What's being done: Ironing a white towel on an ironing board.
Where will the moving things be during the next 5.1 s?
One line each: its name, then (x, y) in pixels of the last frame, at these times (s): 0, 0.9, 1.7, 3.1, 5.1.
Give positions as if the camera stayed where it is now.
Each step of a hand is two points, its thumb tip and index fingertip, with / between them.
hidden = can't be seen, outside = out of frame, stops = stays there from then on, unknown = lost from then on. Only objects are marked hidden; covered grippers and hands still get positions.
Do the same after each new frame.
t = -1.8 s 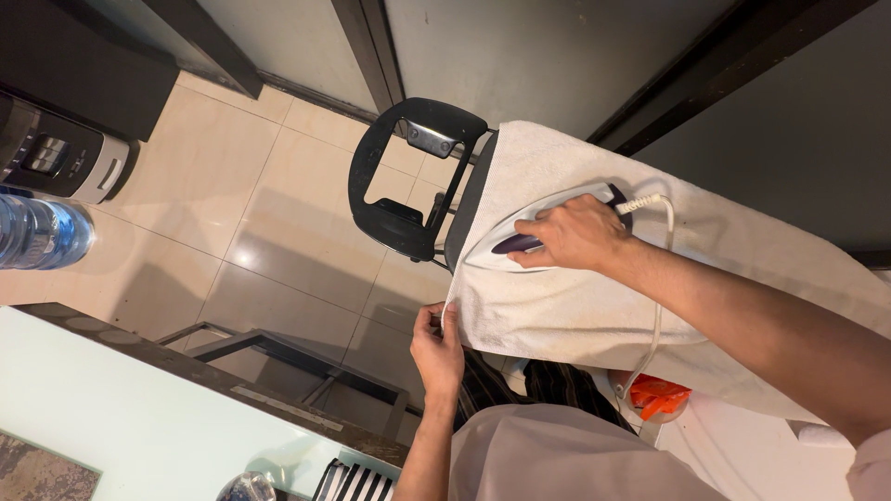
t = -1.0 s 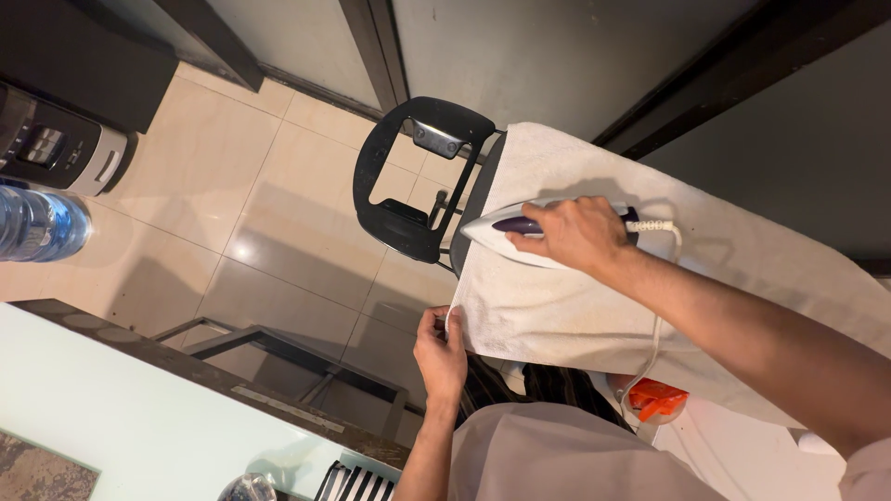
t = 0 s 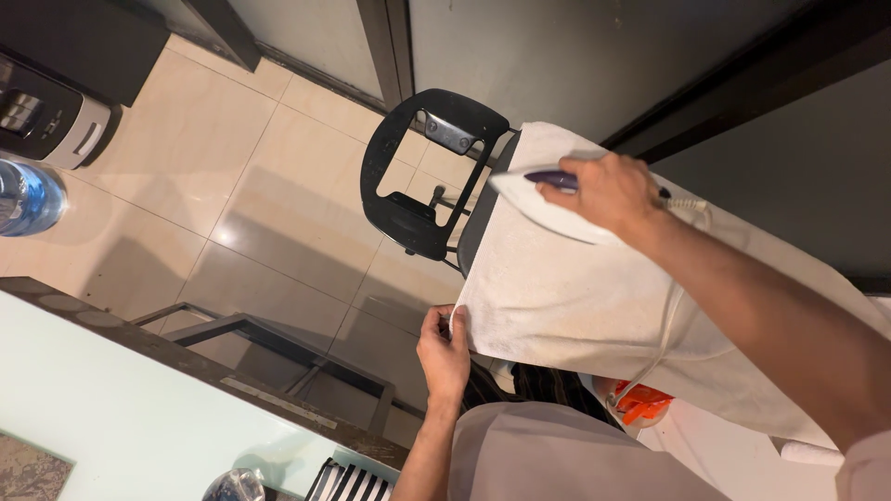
white and purple iron: (574, 198) (588, 190) (721, 287) (666, 282) (696, 241)
white towel: (647, 289) (652, 296) (735, 290) (823, 310) outside
left hand: (460, 310)/(458, 315) (462, 307)/(460, 312) (496, 212)/(478, 216) (480, 263)/(454, 267) (483, 377)/(485, 380)
right hand: (540, 189)/(562, 170) (555, 167)/(578, 156) (700, 271)/(723, 269) (632, 273)/(645, 254) (730, 240)/(722, 227)

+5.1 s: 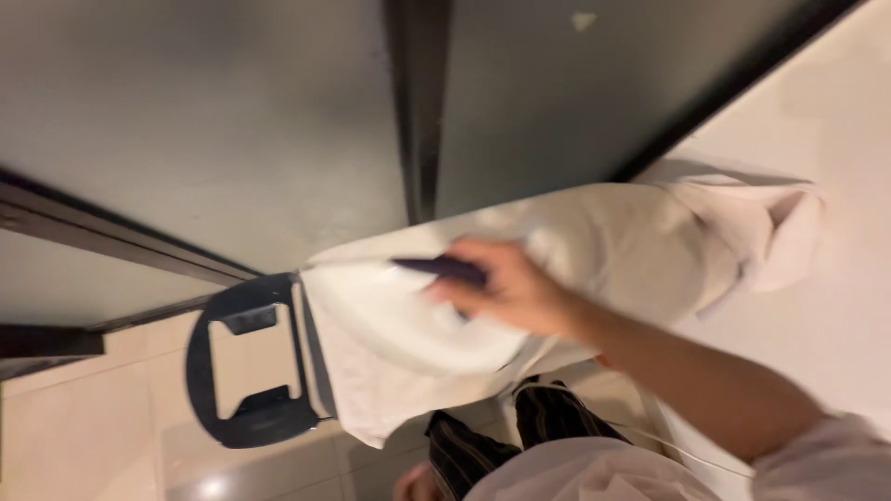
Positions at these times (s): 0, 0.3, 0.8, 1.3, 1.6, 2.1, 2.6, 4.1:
white and purple iron: (425, 306) (687, 208) (690, 224) (644, 273) (633, 269) (600, 312) (517, 366) (647, 279)
white towel: (585, 271) (585, 271) (618, 251) (573, 267) (561, 282) (561, 285) (548, 298) (542, 278)
left hand: (448, 459)/(452, 459) (580, 376)/(584, 376) (621, 343)/(615, 351) (470, 376)/(474, 377) (441, 407)/(443, 395) (401, 425)/(390, 419) (396, 443)/(401, 431) (315, 351)/(297, 361)
right hand: (441, 293)/(440, 279) (677, 198)/(687, 185) (678, 218)/(689, 204) (636, 300)/(632, 267) (618, 283)/(621, 254) (586, 347)/(586, 315) (502, 406)/(501, 371) (631, 301)/(628, 270)

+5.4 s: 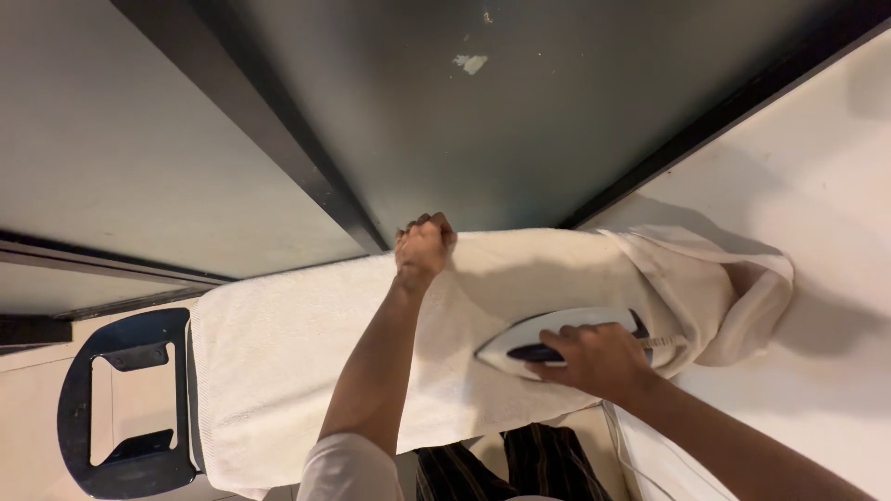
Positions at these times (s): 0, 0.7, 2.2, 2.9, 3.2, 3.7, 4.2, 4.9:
white and purple iron: (560, 345) (567, 324) (569, 262) (602, 327) (542, 354) (537, 373) (512, 394) (368, 470)
white towel: (459, 334) (458, 342) (459, 347) (459, 347) (459, 347) (459, 350) (448, 351) (376, 406)
left hand: (451, 231)/(445, 232) (433, 234)/(422, 231) (462, 379)/(431, 336) (461, 380)/(429, 339) (431, 462)/(399, 429) (377, 452)/(390, 458) (345, 482)/(368, 470) outside
right hand: (536, 364)/(549, 335) (540, 342)/(557, 314) (548, 277)/(559, 245) (572, 357)/(581, 319) (514, 381)/(518, 340) (514, 396)/(518, 357) (495, 428)/(494, 382) outside/(357, 451)

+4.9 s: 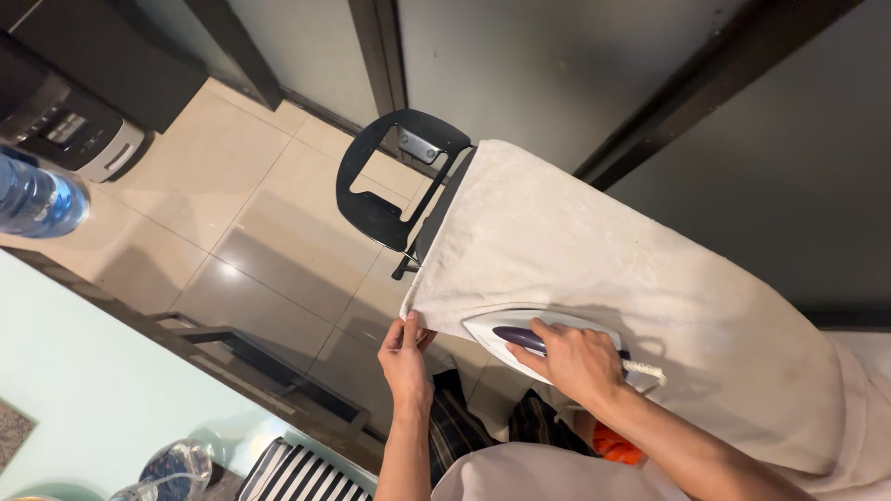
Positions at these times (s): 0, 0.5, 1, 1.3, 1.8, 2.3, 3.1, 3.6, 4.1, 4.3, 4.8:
white and purple iron: (543, 344) (612, 361) (666, 405) (744, 433) (725, 324) (541, 273) (502, 246) (521, 223) (556, 197) (617, 225) (765, 334)
white towel: (620, 299) (611, 294) (653, 303) (653, 303) (669, 317) (634, 309) (588, 304) (584, 297) (587, 298) (600, 304) (638, 298)
left hand: (409, 314)/(422, 318) (403, 311)/(417, 316) (402, 301)/(414, 314) (414, 306)/(420, 311) (421, 312)/(421, 301) (396, 311)/(407, 323) (400, 317)/(403, 327) (399, 317)/(402, 330) (400, 316)/(403, 329) (397, 315)/(399, 326) (412, 317)/(383, 312)
right hand: (515, 350)/(535, 325) (576, 371)/(594, 342) (637, 417)/(659, 396) (726, 447)/(742, 427) (716, 310)/(741, 306) (517, 280)/(533, 260) (471, 240)/(493, 220) (488, 214)/(510, 194) (527, 167)/(555, 159) (593, 200)/(619, 196) (766, 312)/(796, 317)

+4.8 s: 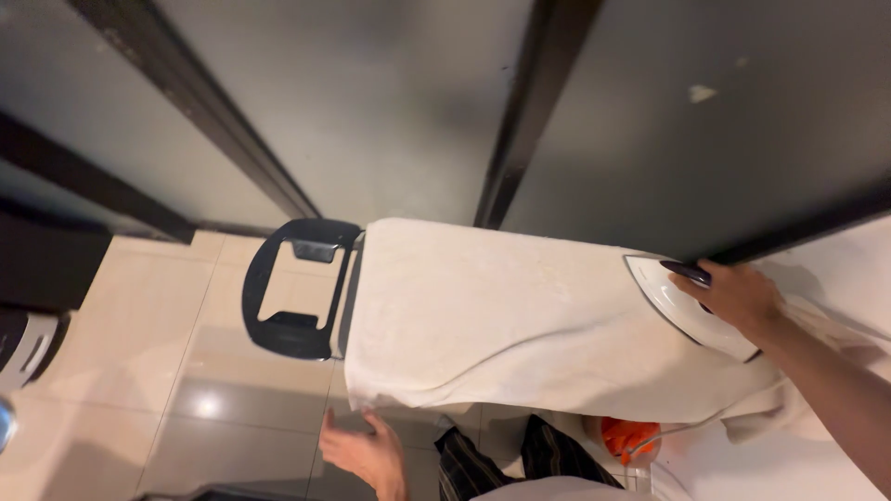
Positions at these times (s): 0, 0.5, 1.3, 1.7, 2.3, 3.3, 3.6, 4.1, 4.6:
white and purple iron: (689, 301) (752, 350) (643, 377) (375, 390) (301, 275) stops
white towel: (564, 320) (564, 320) (564, 320) (564, 320) (564, 320) (580, 336) (558, 338) (535, 341) (610, 338)
left hand: (366, 405)/(335, 411) (493, 332)/(464, 300) (488, 418)/(470, 385) outside outside (384, 374)/(392, 375) unknown
right hand: (677, 284)/(704, 279) (733, 309)/(764, 329) (621, 350)/(648, 362) (359, 359)/(372, 367) (290, 220)/(299, 230) (727, 381)/(764, 389) (820, 415)/(787, 432) (791, 455)/(770, 447) outside

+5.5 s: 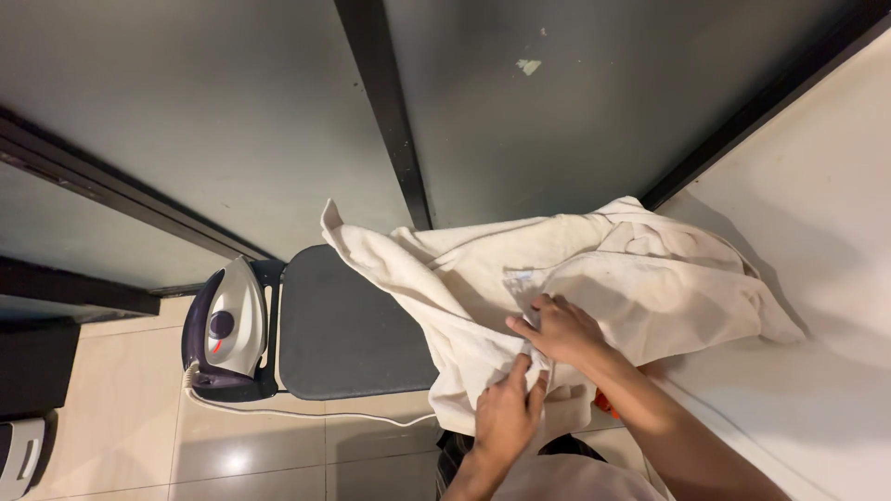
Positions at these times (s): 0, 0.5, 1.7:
white towel: (557, 292) (534, 304) (544, 312)
left hand: (542, 377)/(530, 363) (478, 336)/(471, 331) (507, 320)/(489, 303)
right hand: (512, 323)/(539, 312) (547, 292)/(554, 280) (521, 350)/(529, 318)

